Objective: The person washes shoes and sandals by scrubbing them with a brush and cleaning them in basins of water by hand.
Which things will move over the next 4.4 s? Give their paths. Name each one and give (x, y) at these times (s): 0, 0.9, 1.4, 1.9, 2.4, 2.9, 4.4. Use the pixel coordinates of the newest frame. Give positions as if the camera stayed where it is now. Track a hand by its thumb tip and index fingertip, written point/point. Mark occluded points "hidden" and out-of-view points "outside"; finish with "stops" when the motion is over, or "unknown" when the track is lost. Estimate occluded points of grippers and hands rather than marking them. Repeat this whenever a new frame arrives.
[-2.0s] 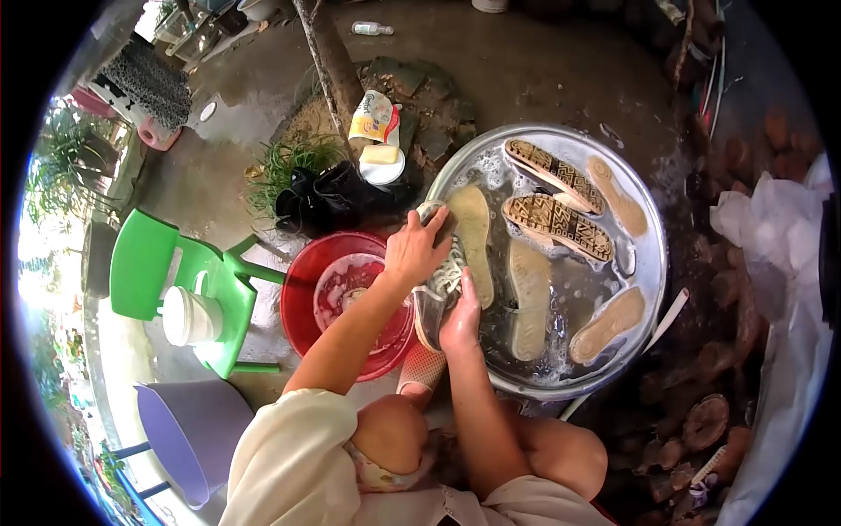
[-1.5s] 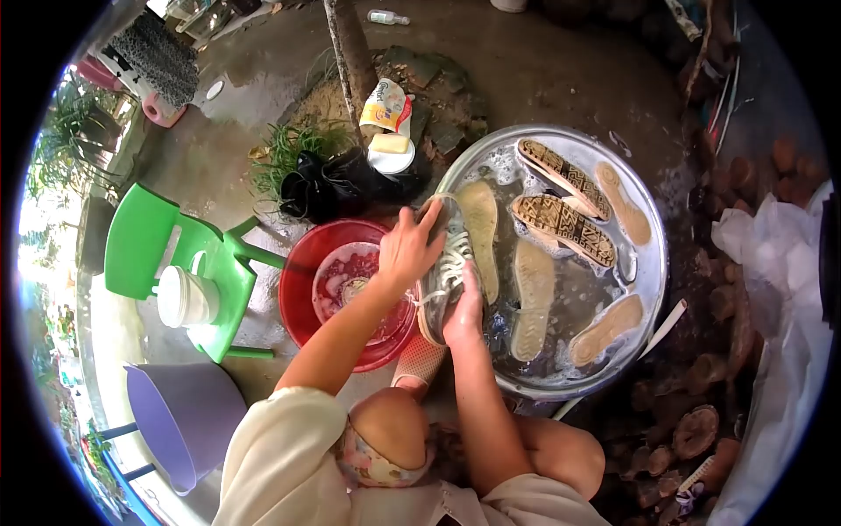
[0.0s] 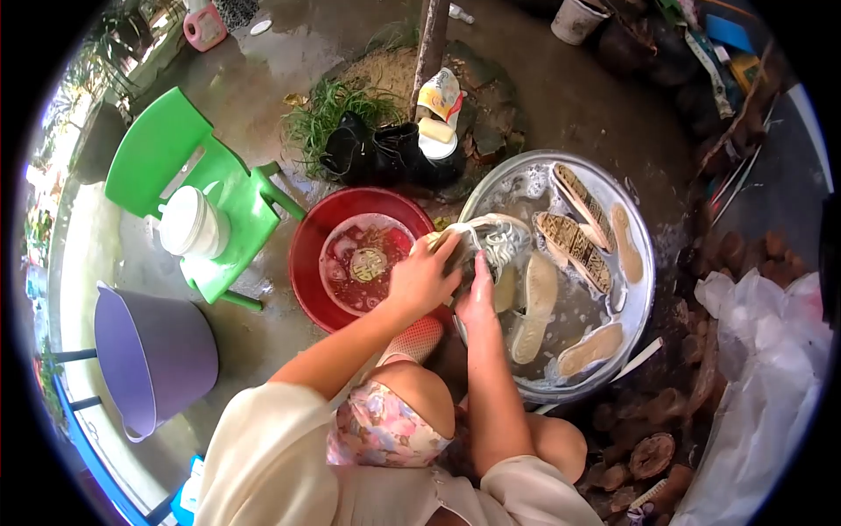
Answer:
scrub brush with blue bristles: (453, 255) (486, 244) (444, 272) (474, 232) (458, 266) (427, 291) (462, 266)
left hand: (459, 272)/(453, 234) (490, 257)/(490, 220) (450, 295)/(443, 250) (479, 256)/(484, 222) (467, 276)/(474, 241) (431, 298)/(428, 263) (460, 280)/(451, 238)
right hand: (483, 250)/(457, 242) (514, 251)/(490, 237) (493, 253)/(487, 248) (482, 263)/(478, 259) (469, 266)/(474, 259) (460, 270)/(465, 261) (471, 254)/(469, 253)

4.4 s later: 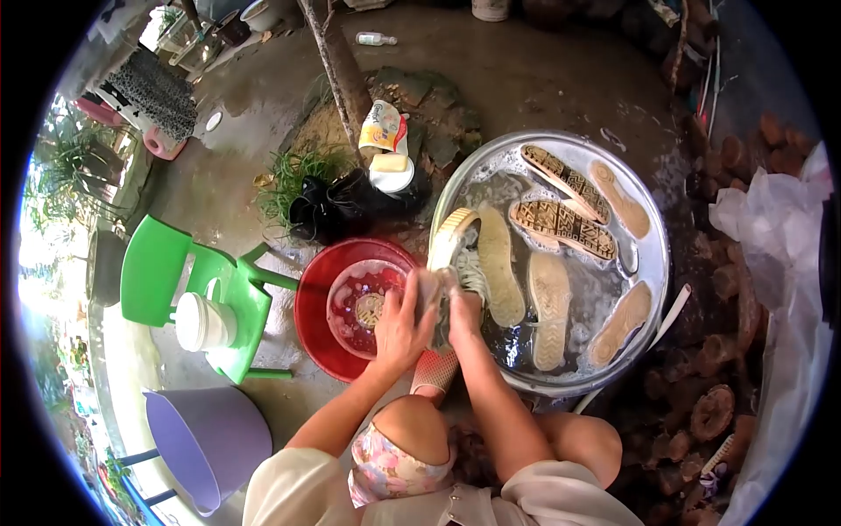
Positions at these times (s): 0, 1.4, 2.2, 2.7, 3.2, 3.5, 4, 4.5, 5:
dark sneaker with white laces: (457, 260) (441, 279) (450, 283) (451, 278) (448, 277) (451, 271) (450, 275) (452, 283) (456, 283)
scrub brush with blue bristles: (431, 292) (452, 195) (445, 231) (442, 231) (439, 242) (433, 304) (439, 233) (405, 327) (417, 319)
left hand: (434, 306)/(411, 269) (461, 206)/(450, 186) (456, 248)/(441, 217) (451, 246)/(441, 215) (447, 255)/(437, 225) (441, 311)/(438, 279) (440, 232)/(440, 215) (410, 338)/(392, 299) (424, 323)/(407, 287)
right hand: (445, 275)/(446, 273) (435, 286)/(431, 303) (462, 278)/(459, 275) (439, 285)/(434, 291) (461, 272)/(449, 271) (472, 272)/(447, 267) (419, 302)/(425, 302) (454, 289)/(451, 280) (460, 285)/(450, 279)

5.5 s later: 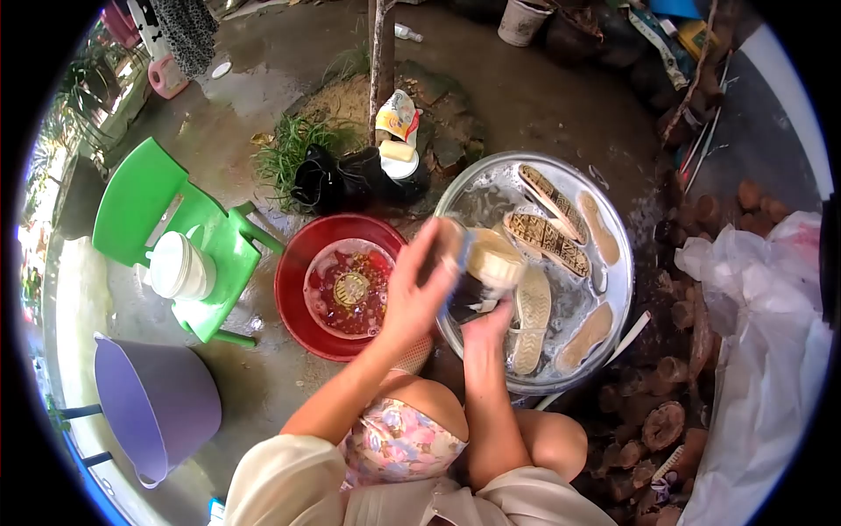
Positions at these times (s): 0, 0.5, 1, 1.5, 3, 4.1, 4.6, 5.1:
dark sneaker with white laces: (486, 267) (435, 280) (450, 274) (459, 272) (469, 279) (445, 259) stops
scrub brush with blue bristles: (444, 251) (410, 252) (397, 224) (444, 246) (450, 216) (417, 286) (419, 313) (376, 252)
left hand: (456, 264)/(443, 226) (421, 262)/(406, 232) (411, 234)/(398, 209) (456, 260)/(449, 222) (466, 228)/(450, 201) (419, 299)/(413, 276) (423, 308)/(422, 293) (371, 243)/(398, 237)
right hand: (497, 278)/(480, 255) (463, 292)/(440, 276) (484, 285)/(463, 267) (459, 291)/(465, 273) (465, 292)/(458, 273) (461, 303)/(458, 293) (463, 260)/(452, 264) (458, 266)/(451, 265)

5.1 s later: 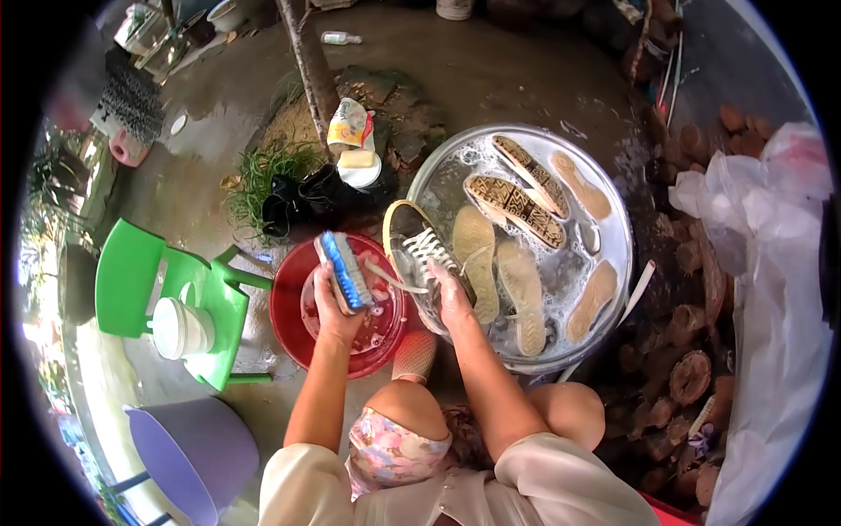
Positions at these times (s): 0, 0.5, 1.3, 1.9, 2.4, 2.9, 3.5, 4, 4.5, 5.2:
scrub brush with blue bristles: (342, 272) (475, 244) (407, 255) (399, 249) (412, 216) (407, 210) (405, 234) (415, 217) (395, 204) (424, 249)
left hand: (332, 266)/(361, 251) (482, 236)/(466, 238) (409, 237)/(422, 246) (405, 246)/(400, 243) (425, 231)/(414, 201) (421, 218)/(410, 196) (416, 240)/(405, 216) (431, 232)/(423, 207) (406, 210)/(390, 191) (435, 255)/(426, 229)
right hand: (434, 263)/(429, 262) (425, 266)/(410, 268) (459, 247)/(439, 247) (432, 258)/(422, 262) (425, 268)/(419, 270) (432, 252)/(418, 249) (435, 249)/(421, 247) (441, 247)/(423, 247) (444, 248)/(435, 251) (444, 250)/(430, 248)

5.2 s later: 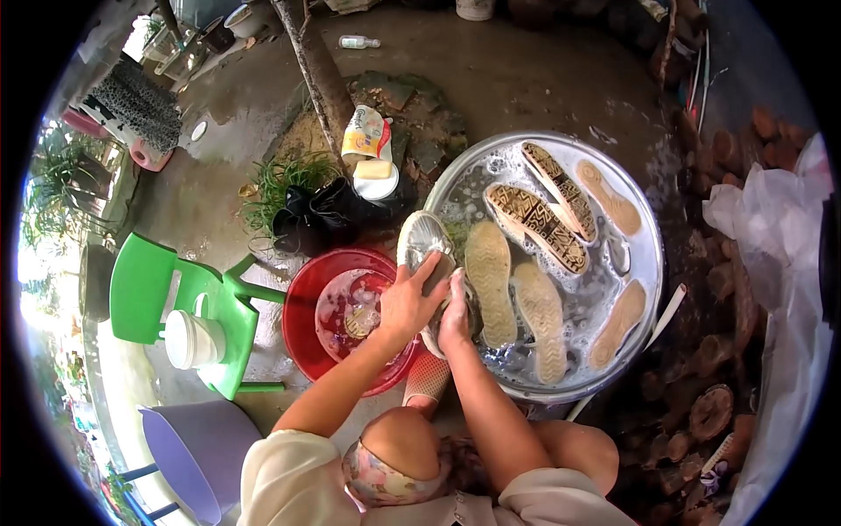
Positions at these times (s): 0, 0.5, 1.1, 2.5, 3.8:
dark sneaker with white laces: (431, 274) (431, 272) (432, 269) (423, 318) (428, 290)
scrub brush with blue bristles: (435, 274) (431, 274) (412, 208) (385, 237) (356, 324)
left hand: (447, 280)/(438, 251) (447, 282)/(438, 251) (422, 209)/(407, 192) (404, 257)/(397, 229) (360, 315)/(343, 290)
right hand: (459, 274)/(446, 269) (454, 274)/(436, 268) (449, 288)/(439, 279) (403, 347)/(407, 327) (426, 287)/(436, 277)

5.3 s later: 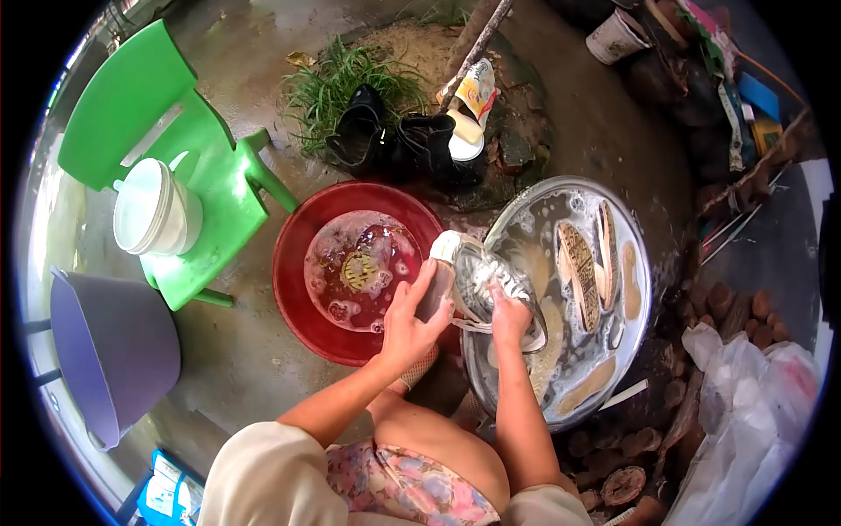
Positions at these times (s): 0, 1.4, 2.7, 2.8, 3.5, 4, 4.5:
scrub brush with blue bristles: (435, 292) (442, 252) (489, 303) (499, 246) (507, 256) (511, 253) (489, 222)
left hand: (449, 294)/(432, 250) (456, 263)/(431, 221) (502, 327)/(498, 272) (508, 279)/(510, 230) (517, 270)/(513, 226) (520, 274)/(513, 231) (498, 244)/(501, 205)
right hand: (493, 281)/(492, 294) (496, 279)/(495, 301) (535, 294)/(495, 274) (528, 291)/(491, 272) (527, 292)/(490, 276) (526, 291)/(493, 278) (481, 301)/(465, 297)

